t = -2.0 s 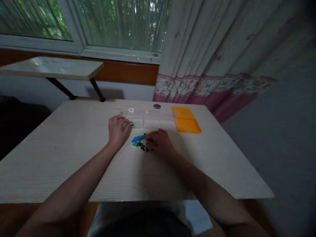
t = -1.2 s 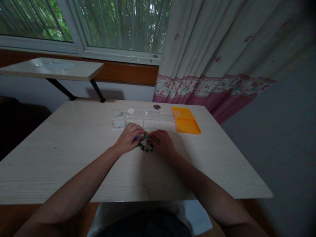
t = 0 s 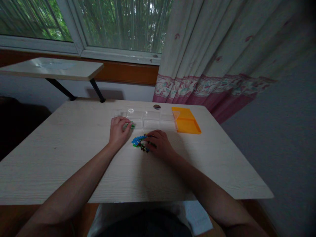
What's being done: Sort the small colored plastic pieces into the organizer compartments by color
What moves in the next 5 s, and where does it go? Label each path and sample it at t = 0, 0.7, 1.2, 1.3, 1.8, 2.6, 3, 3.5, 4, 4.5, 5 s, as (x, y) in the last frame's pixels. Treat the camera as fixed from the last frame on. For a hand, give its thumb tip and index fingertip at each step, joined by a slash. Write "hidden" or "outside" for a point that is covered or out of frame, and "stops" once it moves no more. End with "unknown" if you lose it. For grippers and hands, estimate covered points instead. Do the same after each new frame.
small green plastic piece: hidden hidden hidden hidden (149, 135) (148, 134) (141, 131) (133, 124) hidden hidden hidden
left hand: (131, 124)/(131, 123) (130, 123)/(129, 122) (129, 123)/(128, 122) (129, 122)/(128, 120) (146, 140)/(148, 134) (145, 138)/(148, 134) (140, 131)/(141, 131) (133, 124)/(133, 127) (128, 121)/(128, 122) (127, 122)/(128, 120) (128, 122)/(130, 120)
right hand: (147, 144)/(144, 140) (149, 144)/(146, 143) (150, 140)/(148, 139) (149, 139)/(148, 138) (150, 135)/(150, 136) (149, 136)/(147, 138) (148, 140)/(145, 138) (145, 145)/(143, 144) (149, 140)/(147, 139) stops

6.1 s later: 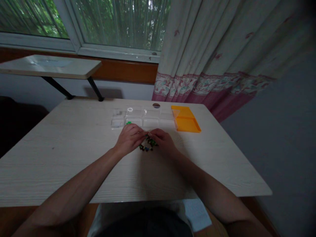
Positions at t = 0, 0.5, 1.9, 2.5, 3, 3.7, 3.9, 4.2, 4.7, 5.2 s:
small green plastic piece: (148, 134) (147, 133) (138, 127) (139, 127) (139, 127) (130, 123) hidden hidden hidden hidden
left hand: (145, 138)/(148, 133) (144, 136)/(147, 132) (137, 128)/(137, 127) (138, 128)/(138, 127) (138, 128)/(138, 127) (129, 123)/(129, 122) (129, 123)/(128, 122) (129, 122)/(127, 123) (129, 122)/(130, 120) (146, 139)/(149, 133)
right hand: (150, 134)/(148, 137) (150, 135)/(147, 136) (154, 137)/(151, 134) (156, 146)/(154, 145) (155, 144)/(154, 143) (153, 140)/(151, 138) (152, 140)/(150, 139) (152, 140)/(150, 139) (152, 138)/(149, 137) (151, 136)/(147, 135)

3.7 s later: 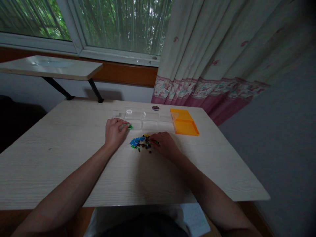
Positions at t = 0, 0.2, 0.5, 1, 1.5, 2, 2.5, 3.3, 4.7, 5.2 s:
small green plastic piece: hidden hidden hidden (148, 138) (147, 136) (147, 137) (146, 138) (130, 125) hidden hidden
left hand: (128, 125)/(128, 123) (128, 124)/(127, 124) (128, 124)/(126, 124) (127, 124)/(129, 121) (144, 141)/(148, 135) (144, 141)/(147, 137) (144, 141)/(147, 138) (129, 125)/(129, 126) stops
right hand: (151, 142)/(149, 140) (150, 142)/(148, 141) (150, 142)/(149, 141) (150, 140)/(147, 139) (149, 138)/(146, 137) (149, 140)/(145, 137) (150, 141)/(146, 138) (153, 141)/(147, 138) (146, 141)/(143, 139) (145, 141)/(144, 139)

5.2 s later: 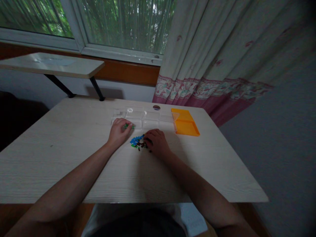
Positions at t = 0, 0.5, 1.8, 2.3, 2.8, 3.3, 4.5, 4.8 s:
small green plastic piece: hidden (149, 135) (147, 138) (143, 134) (132, 126) (132, 125) hidden hidden
left hand: (132, 124)/(132, 125) (129, 123)/(129, 123) (146, 143)/(146, 141) (142, 137)/(142, 136) (132, 125)/(133, 128) (132, 125)/(132, 126) (126, 122)/(127, 117) (134, 129)/(138, 125)
right hand: (145, 140)/(144, 138) (150, 137)/(150, 136) (146, 139)/(147, 142) (153, 135)/(151, 135) (152, 141)/(151, 138) (153, 140)/(152, 139) (153, 137)/(149, 134) (151, 136)/(148, 135)

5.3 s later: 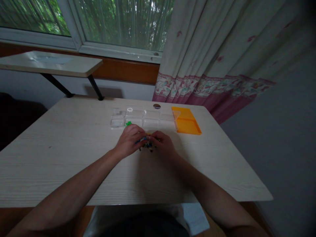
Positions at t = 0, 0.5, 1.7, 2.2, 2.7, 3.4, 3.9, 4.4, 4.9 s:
small green plastic piece: (149, 136) (148, 133) (128, 123) hidden hidden hidden hidden hidden hidden
small green plastic piece: hidden hidden hidden (150, 136) (148, 137) (147, 134) (135, 125) (134, 123) hidden
left hand: (147, 141)/(148, 136) (144, 137)/(147, 133) (127, 124)/(128, 123) (141, 137)/(145, 133) (147, 143)/(149, 136) (142, 138)/(146, 134) (134, 126)/(136, 125) (132, 124)/(135, 124) (128, 122)/(130, 119)
right hand: (148, 137)/(149, 140) (152, 135)/(148, 136) (152, 142)/(152, 141) (151, 137)/(150, 137) (148, 139)/(148, 140) (151, 137)/(146, 136) (151, 142)/(149, 139) stops

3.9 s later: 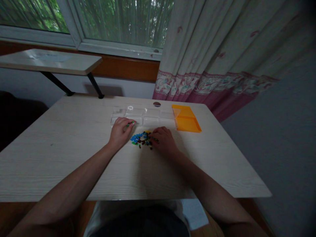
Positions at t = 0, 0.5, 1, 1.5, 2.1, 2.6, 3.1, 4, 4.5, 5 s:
small green plastic piece: hidden hidden hidden hidden (150, 135) (148, 135) (139, 128) (130, 121) hidden hidden
left hand: (134, 124)/(135, 123) (132, 122)/(135, 122) (128, 120)/(129, 117) (123, 119)/(125, 113) (145, 139)/(149, 133) (145, 140)/(147, 136) (139, 129)/(140, 131) (129, 121)/(128, 121) (127, 121)/(129, 117) (129, 121)/(130, 118)

